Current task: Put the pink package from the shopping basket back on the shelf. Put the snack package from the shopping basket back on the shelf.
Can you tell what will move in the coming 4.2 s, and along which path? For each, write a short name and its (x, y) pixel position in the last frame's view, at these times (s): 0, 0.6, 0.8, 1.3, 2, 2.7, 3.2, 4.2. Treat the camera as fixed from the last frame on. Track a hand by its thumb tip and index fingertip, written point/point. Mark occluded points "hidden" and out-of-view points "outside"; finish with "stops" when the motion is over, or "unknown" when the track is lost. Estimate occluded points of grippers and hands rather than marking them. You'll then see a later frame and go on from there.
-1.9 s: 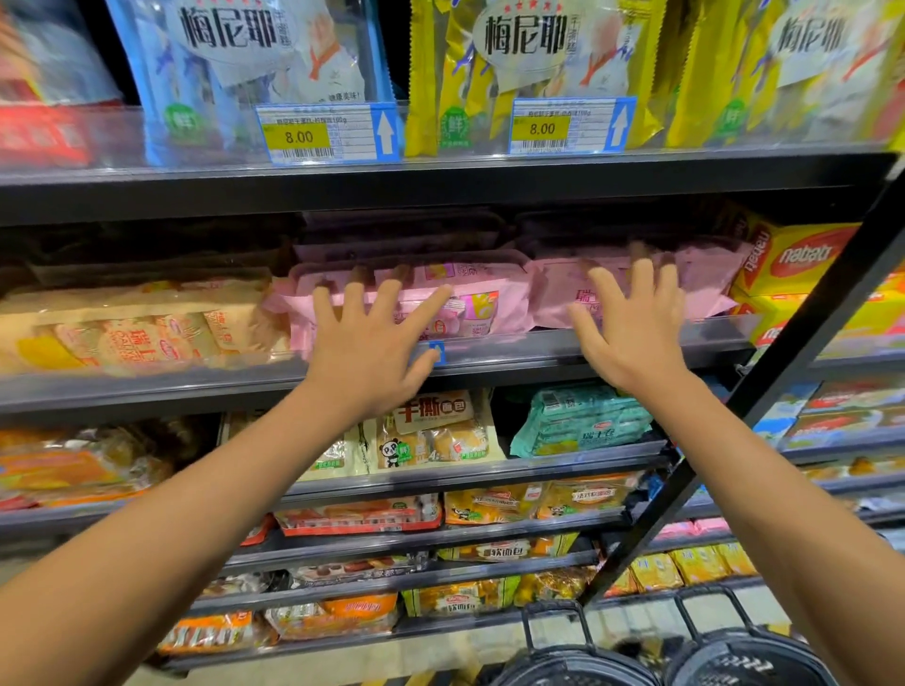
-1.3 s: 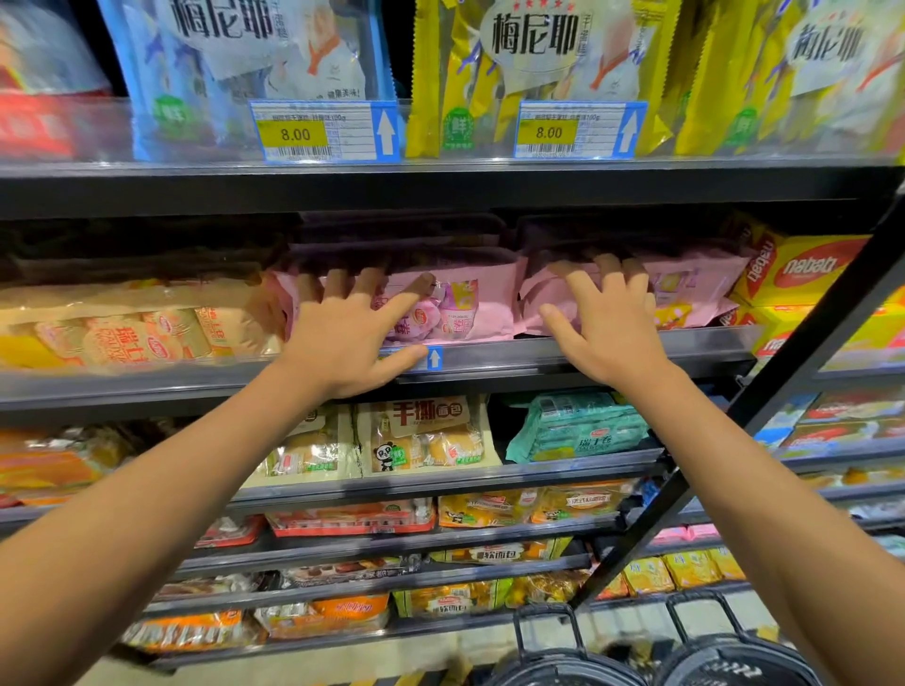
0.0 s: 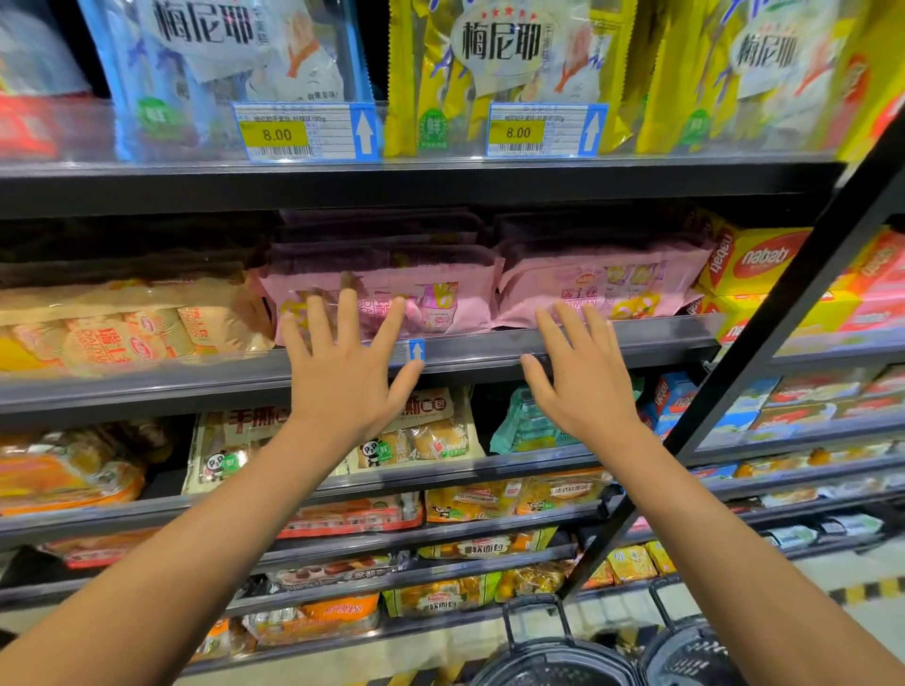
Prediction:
left hand: (415, 355)/(392, 301) (494, 419)/(481, 364) (513, 470)/(507, 407) outside outside outside outside outside
right hand: (529, 355)/(546, 318) (552, 414)/(581, 375) (566, 484)/(605, 439) outside unknown

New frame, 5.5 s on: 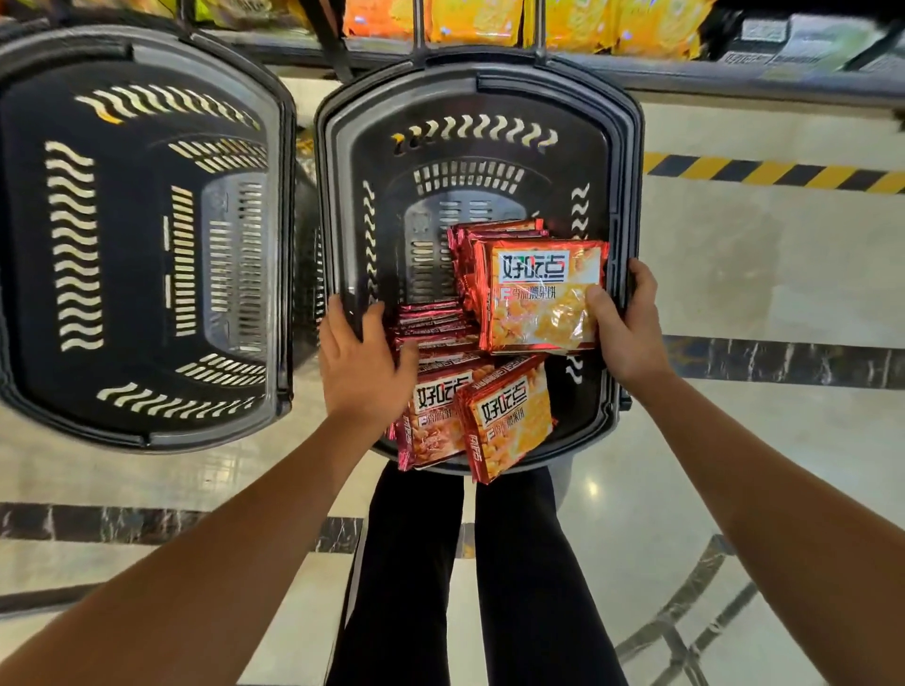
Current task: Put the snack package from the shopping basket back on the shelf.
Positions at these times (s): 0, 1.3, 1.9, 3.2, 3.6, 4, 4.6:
black plastic shopping basket: (478, 262) (510, 270) (712, 358) hidden hidden hidden outside
left hand: (408, 338)/(373, 304) (384, 266)/(326, 267) (231, 311)/(218, 281) unknown
right hand: (591, 284)/(627, 259) (631, 298)/(654, 302) outside unknown

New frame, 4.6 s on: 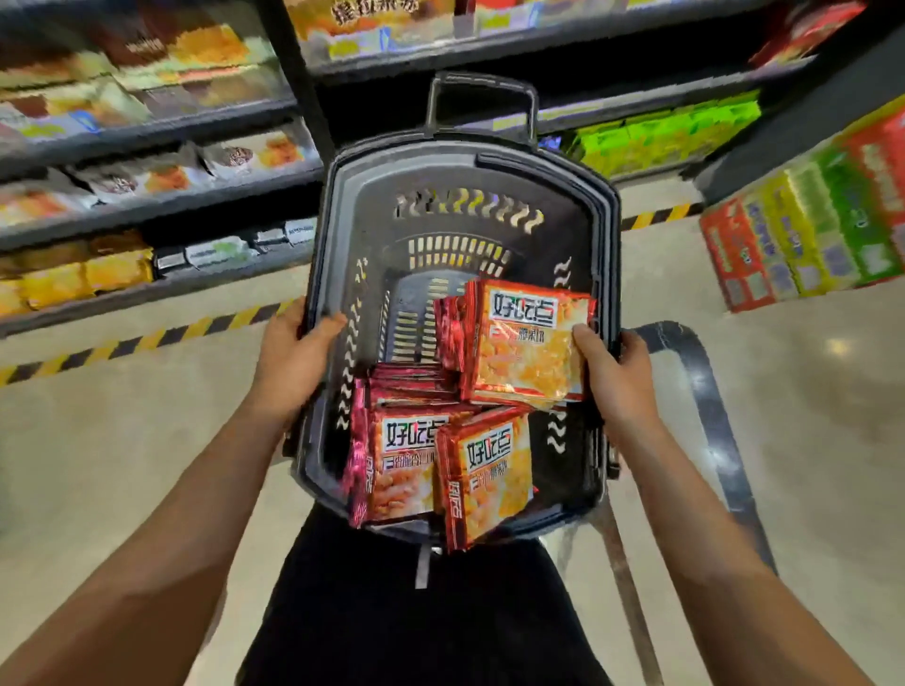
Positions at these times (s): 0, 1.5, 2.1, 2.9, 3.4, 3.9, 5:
black plastic shopping basket: (460, 332) (426, 308) (373, 235) stops
red and orange biscuit pack: (486, 474) (486, 474) (471, 409) (362, 346) (176, 332) outside hidden
red and orange biscuit pack: (526, 344) (526, 344) (460, 301) (521, 311) hidden hidden hidden
left hand: (344, 314)/(338, 301) (417, 351)/(402, 347) (476, 379)/(449, 382) (346, 348)/(346, 340) (2, 405)/(2, 385) outside unknown
right hand: (580, 326)/(606, 325) (485, 304)/(511, 295) (467, 322)/(487, 318) (507, 299)/(535, 295) (318, 281)/(371, 276) outside unknown

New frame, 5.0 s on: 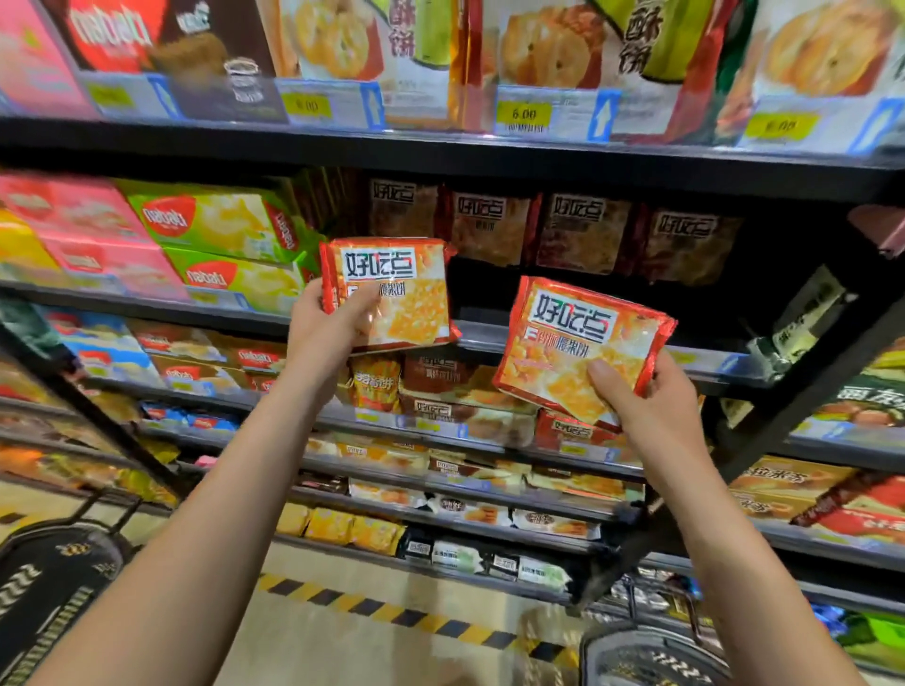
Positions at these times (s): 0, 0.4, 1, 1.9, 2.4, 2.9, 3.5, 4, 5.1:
red and orange biscuit pack: (389, 294) (380, 239) (420, 241) (398, 227) stops
red and orange biscuit pack: (583, 352) (560, 325) (539, 314) (538, 290) (531, 259) (482, 250) (470, 236) (477, 236) (454, 232)
left hand: (376, 283)/(363, 279) (370, 233)/(351, 232) (394, 241)/(374, 245) (436, 273)/(417, 266) (421, 271)/(404, 259) (431, 293)/(420, 293) (435, 293)/(423, 300) (423, 293)/(423, 301) (403, 294)/(401, 290)
right hand: (591, 362)/(605, 345) (568, 336)/(586, 320) (543, 323)/(564, 306) (545, 296)/(563, 279) (534, 271)/(559, 261) (479, 262)/(506, 265) (459, 275)/(474, 260) (450, 296)/(471, 268) (441, 286)/(473, 271)

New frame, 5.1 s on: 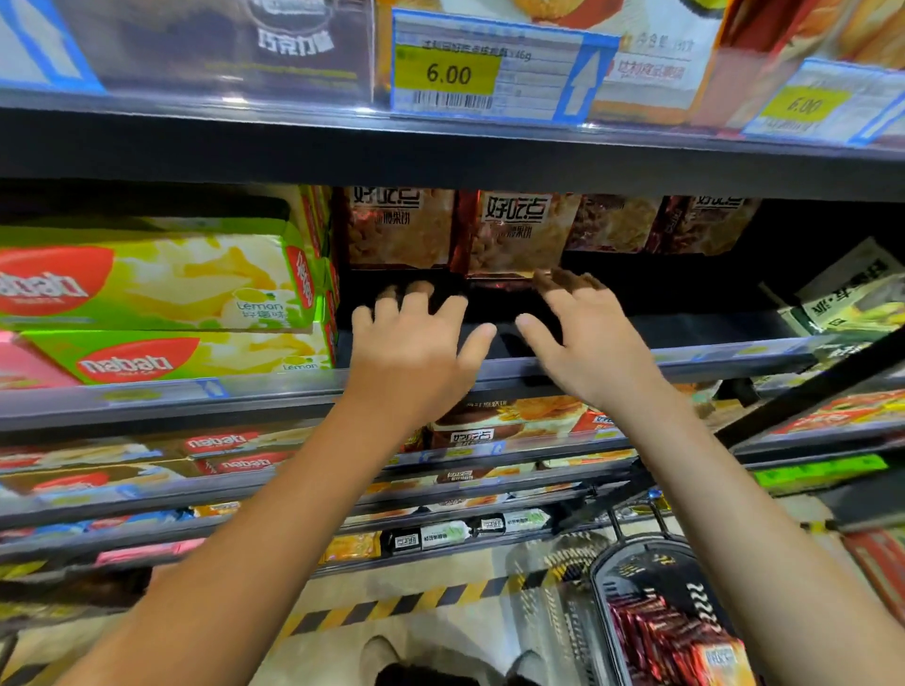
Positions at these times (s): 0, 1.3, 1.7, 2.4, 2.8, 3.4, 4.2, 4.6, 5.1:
red and orange biscuit pack: (721, 665) (721, 665) (721, 665) (723, 671) (721, 675) (751, 658) (820, 583) (787, 504) (647, 383)
dark pink biscuit pack: hidden outside outside outside outside outside outside outside (899, 336)
left hand: (479, 334)/(447, 316) outside/(776, 648) outside/(749, 670) outside/(690, 655) (715, 679)/(690, 659) (756, 662)/(733, 650) (817, 563)/(792, 558) (781, 479)/(749, 463) (623, 365)/(629, 355)
right hand: (524, 313)/(541, 281) outside outside outside outside outside outside outside outside

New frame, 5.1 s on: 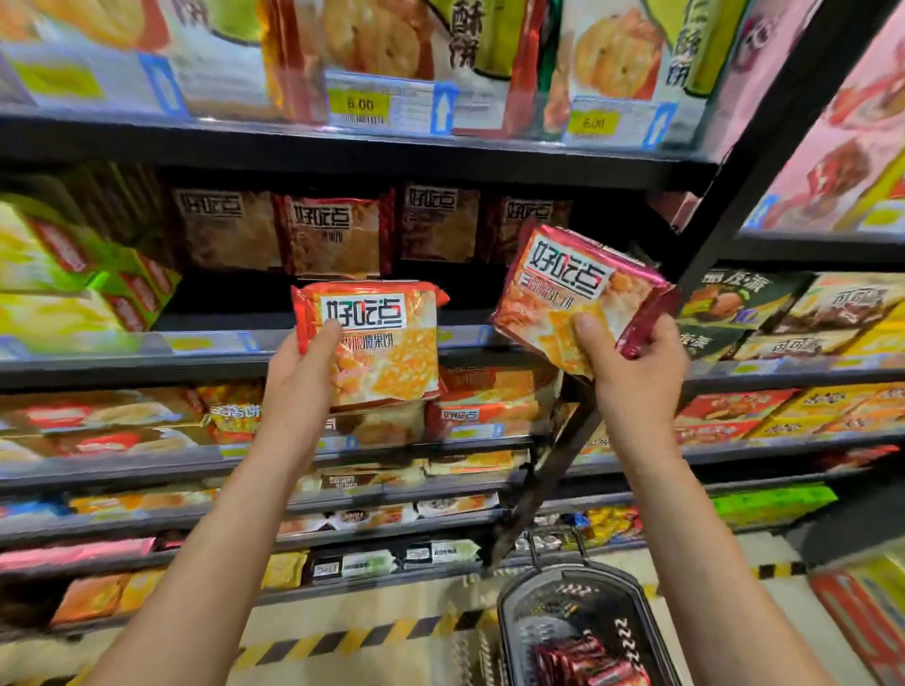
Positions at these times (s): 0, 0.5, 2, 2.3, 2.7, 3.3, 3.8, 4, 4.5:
red and orange biscuit pack: (371, 342) (352, 330) (352, 312) (355, 307) (378, 274) (437, 257) (449, 240) stops
dark pink biscuit pack: (580, 300) (536, 264) (523, 241) (535, 241) stops
left hand: (334, 322)/(351, 317) (321, 306)/(341, 299) (322, 286)/(339, 280) (324, 283)/(340, 273) (357, 264)/(359, 252) (427, 241)/(393, 252) (418, 255)/(411, 268) (410, 252)/(401, 258) (451, 287)/(436, 256)
right hand: (584, 317)/(608, 306) (535, 268)/(570, 272) (478, 279)/(497, 262) (485, 281)/(508, 264) (504, 301)/(521, 289) (515, 345)/(529, 319) stops

